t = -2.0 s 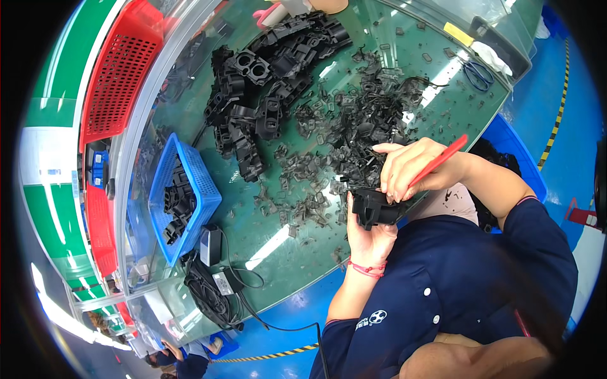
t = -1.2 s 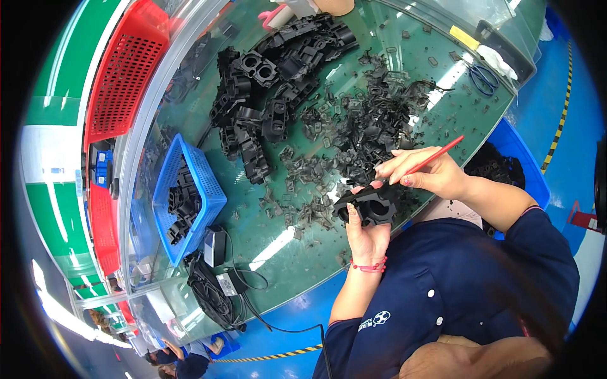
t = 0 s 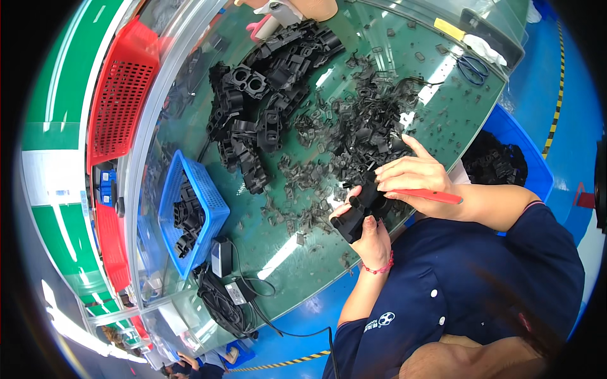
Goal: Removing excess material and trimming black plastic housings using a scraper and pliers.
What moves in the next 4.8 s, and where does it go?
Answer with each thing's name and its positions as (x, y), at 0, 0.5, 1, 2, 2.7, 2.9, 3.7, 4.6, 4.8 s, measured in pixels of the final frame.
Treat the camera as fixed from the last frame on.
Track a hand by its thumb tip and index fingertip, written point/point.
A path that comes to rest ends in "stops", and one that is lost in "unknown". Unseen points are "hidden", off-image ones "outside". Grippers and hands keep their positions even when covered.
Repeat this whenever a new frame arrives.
black plastic housing: (363, 210) (371, 210) (375, 206) (381, 206) (394, 205) (395, 206) (378, 208) (371, 209) (372, 208)
red-handled scraper: (422, 194) (434, 105) (416, 146) (424, 222) (412, 81) (416, 95) (422, 171) (423, 223) (424, 206)
left hand: (369, 220)/(347, 206) (389, 209)/(350, 199) (397, 202)/(369, 184) (399, 205)/(380, 194) (406, 212)/(370, 180) (403, 210)/(371, 180) (361, 232)/(354, 185) (367, 207)/(361, 194) (370, 204)/(357, 195)
right hand: (388, 197)/(386, 190) (405, 117)/(398, 111) (393, 184)/(390, 182) (394, 205)/(389, 202) (388, 86)/(382, 82) (389, 107)/(383, 101) (398, 203)/(391, 200) (392, 214)/(386, 210) (391, 199)/(387, 187)

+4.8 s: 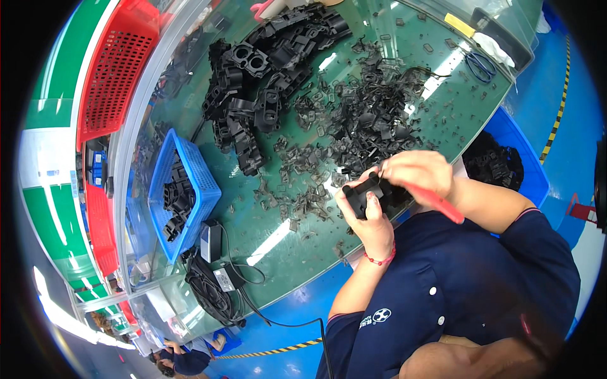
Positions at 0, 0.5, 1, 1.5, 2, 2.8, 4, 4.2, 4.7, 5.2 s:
red-handled scraper: (428, 197) (426, 156) (424, 170) (423, 190) (432, 129) (422, 170) (440, 128) (428, 137) (420, 162) (420, 197)
left hand: (371, 192)/(357, 182) (368, 195)/(342, 189) (380, 192)/(346, 190) (381, 191)/(353, 182) (376, 192)/(353, 179) (384, 189)/(349, 189) (371, 197)/(363, 163) (365, 199)/(361, 164) (362, 203)/(361, 178) (366, 199)/(357, 181)
right hand: (394, 187)/(390, 175) (400, 181)/(391, 179) (398, 185)/(390, 179) (402, 177)/(393, 169) (405, 147)/(397, 148) (398, 188)/(393, 180) (405, 130)/(401, 119) (400, 162)/(395, 163) (395, 192)/(389, 190) (390, 197)/(385, 191)

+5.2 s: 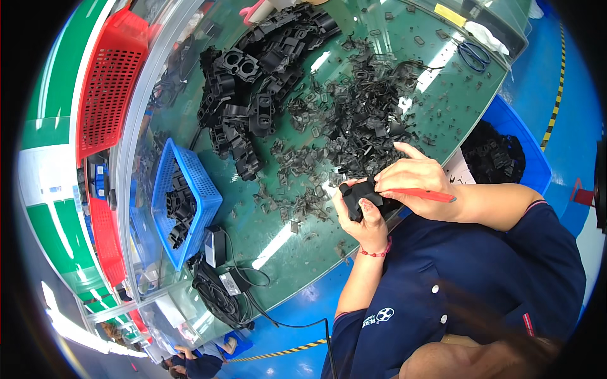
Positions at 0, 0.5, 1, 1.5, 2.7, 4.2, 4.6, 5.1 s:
black plastic housing: (368, 198) (367, 193) (349, 189) (357, 193) (361, 189) stops
red-handled scraper: (417, 193) (431, 191) (416, 219) (416, 157) (414, 163) (446, 119) (418, 148) (417, 167)
left hand: (362, 198)/(353, 181) (345, 195)/(351, 175) (320, 195)/(336, 171) (337, 189)/(341, 166) (354, 182)/(348, 165) (349, 173)/(363, 164) (349, 175)/(353, 164) (355, 175)/(350, 163)
right hand: (387, 195)/(381, 190) (396, 192)/(391, 187) (382, 207)/(378, 203) (392, 189)/(387, 187) (391, 192)/(387, 188) (405, 120)/(398, 111) (395, 176)/(390, 176) (395, 192)/(390, 184)

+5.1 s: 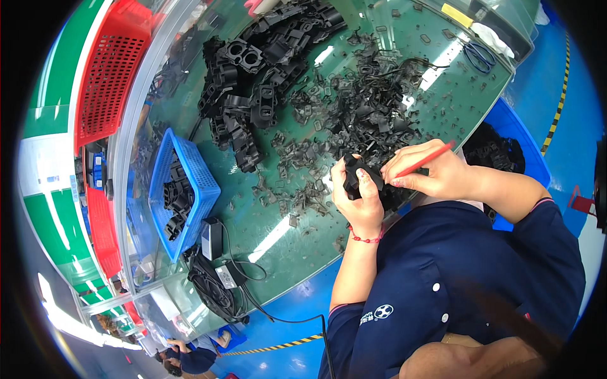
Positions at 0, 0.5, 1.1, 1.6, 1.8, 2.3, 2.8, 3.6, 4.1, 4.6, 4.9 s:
black plastic housing: (366, 181) (359, 183) (357, 181) (360, 183) (360, 182) (361, 180) (360, 179) (359, 180) (358, 179) (362, 177) (357, 171)
red-handled scraper: (420, 164) (431, 131) (417, 162) (421, 135) (430, 132) (416, 159) (411, 167) (409, 154) (401, 166) (417, 146) (432, 141)
left hand: (357, 170)/(353, 157) (347, 174)/(340, 159) (364, 170)/(337, 156) (346, 174)/(339, 158) (336, 173)/(341, 155) (339, 174)/(347, 155) (345, 173)/(342, 158) (327, 174)/(339, 157) (336, 175)/(339, 158) (326, 173)/(340, 156) (323, 178)/(334, 157)
right hand: (397, 188)/(392, 180) (402, 148)/(396, 146) (392, 180)/(388, 175) (395, 144)/(391, 140) (400, 150)/(394, 149) (390, 185)/(383, 179) (382, 185)/(378, 179) (383, 175)/(376, 172) (376, 184)/(373, 178) (386, 150)/(384, 145) (404, 136)/(391, 130)

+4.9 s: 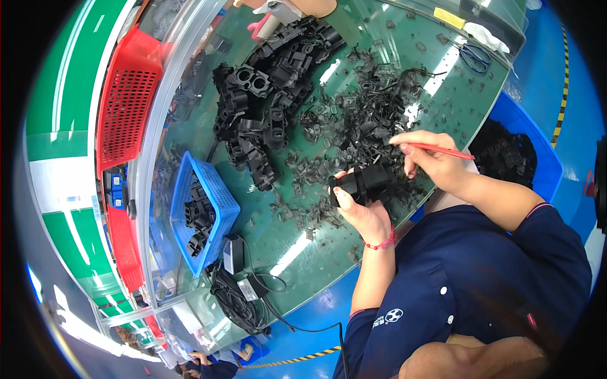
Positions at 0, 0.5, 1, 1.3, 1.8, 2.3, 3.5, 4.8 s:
black plastic housing: (364, 185) (383, 167) (398, 181) (399, 184) (398, 189) (391, 192) (387, 189) (399, 196)
red-handled scraper: (434, 149) (418, 155) (424, 161) (424, 162) (427, 169) (422, 185) (442, 72) (442, 72)
blue-handled scissors: (473, 57) (473, 57) (473, 57) (473, 57) (473, 57) (473, 57) (465, 51) (429, 152)
left hand: (333, 193)/(342, 173) (379, 195)/(363, 164) (392, 205)/(412, 179) (389, 196)/(410, 183) (392, 208)/(401, 176) (378, 204)/(377, 158) (371, 186)/(383, 164) (390, 193)/(397, 180)
right hand: (405, 148)/(393, 144) (408, 157)/(395, 143) (416, 163)/(401, 159) (416, 165)/(401, 162) (409, 167)/(396, 164) (401, 184)/(394, 169) (468, 54)/(460, 41) (445, 164)/(436, 149)

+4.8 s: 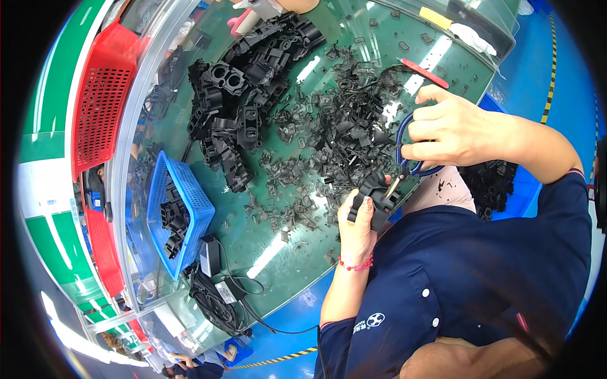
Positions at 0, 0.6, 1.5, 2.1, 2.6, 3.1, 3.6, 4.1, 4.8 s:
blue-handled scissors: (408, 156) (412, 159) (416, 158) (416, 161) (421, 159) (422, 160) (421, 158) (422, 158) (423, 167)
right hand: (425, 168)/(415, 152) (423, 171)/(411, 158) (423, 162)/(423, 157) (425, 176)/(416, 160) (426, 170)/(420, 158) (426, 173)/(422, 161) (427, 174)/(417, 158) (427, 173)/(419, 158) (424, 179)/(420, 165)

